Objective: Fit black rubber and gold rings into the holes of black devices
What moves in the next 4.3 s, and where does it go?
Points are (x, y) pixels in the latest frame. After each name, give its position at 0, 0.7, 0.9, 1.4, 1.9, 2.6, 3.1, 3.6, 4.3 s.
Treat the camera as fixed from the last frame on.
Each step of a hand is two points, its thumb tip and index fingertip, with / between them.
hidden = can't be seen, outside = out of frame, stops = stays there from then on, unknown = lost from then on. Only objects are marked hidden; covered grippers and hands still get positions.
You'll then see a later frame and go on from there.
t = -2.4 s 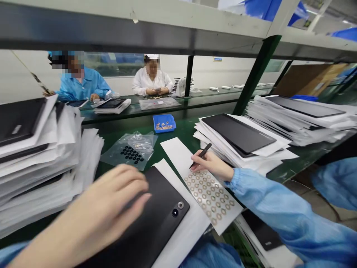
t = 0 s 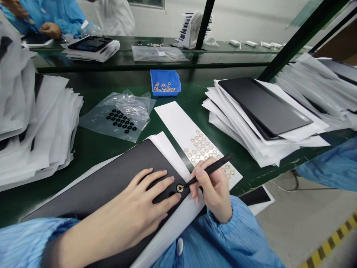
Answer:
black tweezers: (208, 170) (219, 177) (218, 180) (222, 191) (210, 61) (156, 53) (124, 111) (130, 110) (117, 116)
small gold ring: (180, 188) (180, 187) (180, 187) (182, 190) (181, 104) hidden hidden hidden hidden
left hand: (167, 208)/(180, 198) (171, 202)/(180, 189) (169, 200)/(180, 190) (166, 200)/(177, 186) (168, 203)/(177, 187) (138, 163)/(142, 162) (116, 135)/(114, 144) (118, 129)/(121, 140) (121, 126)/(123, 129)
right hand: (197, 167)/(199, 175) (203, 174)/(203, 177) (203, 176)/(202, 181) (201, 188)/(201, 192) (185, 71)/(193, 79) (150, 59)/(148, 64) (121, 116)/(125, 118) (130, 121)/(136, 123) (120, 126)/(120, 130)

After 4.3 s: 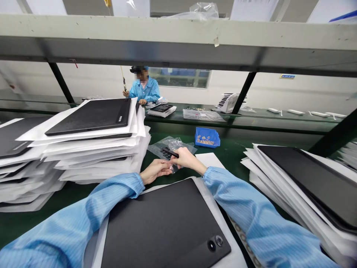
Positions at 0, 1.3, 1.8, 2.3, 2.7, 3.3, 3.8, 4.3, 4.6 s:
black tweezers: (173, 154) (216, 201) (231, 222) (228, 236) (252, 226) (250, 225) (246, 223) (246, 223) (241, 220)
left hand: (172, 162)/(172, 164) (182, 186)/(169, 192) (201, 232)/(185, 235) (200, 233)/(189, 240) (196, 253)/(219, 246) (196, 255)/(220, 245) (197, 254)/(218, 246) (196, 254)/(218, 248) (196, 252)/(214, 250)
right hand: (172, 162)/(171, 165) (211, 218)/(215, 225) (222, 238)/(226, 246) (220, 235)/(236, 252) (229, 218)/(232, 231) (224, 223)/(229, 230) (223, 225)/(230, 232) (223, 225)/(229, 233) (221, 224)/(227, 233)

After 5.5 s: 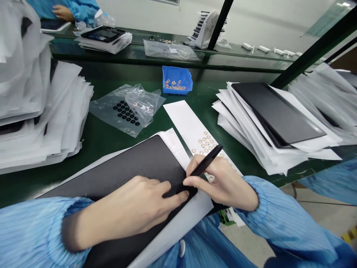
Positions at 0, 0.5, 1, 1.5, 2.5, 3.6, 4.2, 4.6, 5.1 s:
black tweezers: (202, 167) (149, 98) (117, 100) (173, 121) hidden (180, 86) (208, 114) (221, 130) (232, 129)
black tablet with white foam sheet: (119, 201) (119, 201) (119, 201) (123, 208) (132, 149) hidden hidden hidden hidden
left hand: (167, 204)/(185, 196) (169, 210)/(188, 196) (171, 209)/(187, 196) (146, 152)/(145, 144) unknown
right hand: (183, 176)/(191, 183) (133, 114)/(143, 116) (109, 115)/(115, 114) (165, 129)/(175, 132) unknown

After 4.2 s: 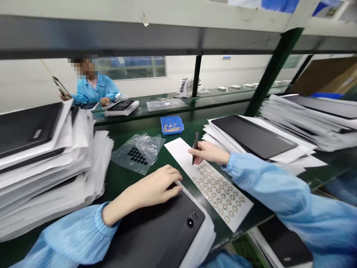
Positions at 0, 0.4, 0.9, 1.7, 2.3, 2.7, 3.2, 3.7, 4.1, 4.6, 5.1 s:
black tweezers: (195, 147) (211, 157) (214, 156) (215, 192) (216, 192) (222, 201) (223, 203) (225, 199) (173, 111) (145, 149) (146, 157)
left hand: (180, 186)/(182, 184) (196, 183)/(198, 178) (195, 182)/(198, 177) (178, 236)/(198, 224) (179, 240)/(198, 223) (179, 230)/(195, 217) (180, 225)/(196, 215) (183, 222)/(188, 215) (184, 228)/(186, 220) (131, 169)/(128, 175) (126, 158)/(133, 166)
right hand: (184, 152)/(192, 152) (201, 155)/(206, 160) (204, 154)/(207, 162) (206, 190)/(206, 201) (205, 191)/(207, 201) (206, 201)/(205, 204) (210, 203)/(207, 204) (220, 199)/(216, 203) (166, 114)/(166, 115) (142, 153)/(145, 153) (143, 164)/(144, 167)

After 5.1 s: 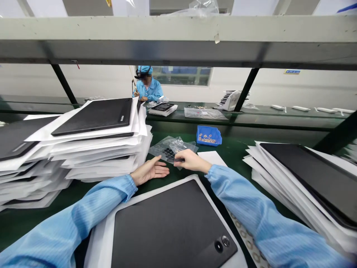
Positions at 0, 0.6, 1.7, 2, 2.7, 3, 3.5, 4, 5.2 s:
black tweezers: (180, 159) (181, 150) (191, 140) (203, 151) (237, 226) (239, 226) (233, 243) (273, 252) (267, 249)
clear plastic bag with black rings: (172, 151) (179, 155) (186, 157) stops
left hand: (163, 154)/(167, 163) (175, 152)/(176, 154) (177, 153)/(177, 155) (167, 144)/(166, 144) (205, 237)/(212, 246) (207, 239)/(212, 248) (203, 240)/(218, 245) (200, 241)/(228, 244) (200, 246)/(226, 247)
right hand: (175, 165)/(177, 168) (180, 153)/(182, 158) (185, 148)/(187, 152) (196, 163)/(202, 168) (229, 238)/(233, 245) (231, 238)/(235, 245) (232, 239)/(238, 255) (241, 232)/(241, 237) (234, 231)/(242, 247)

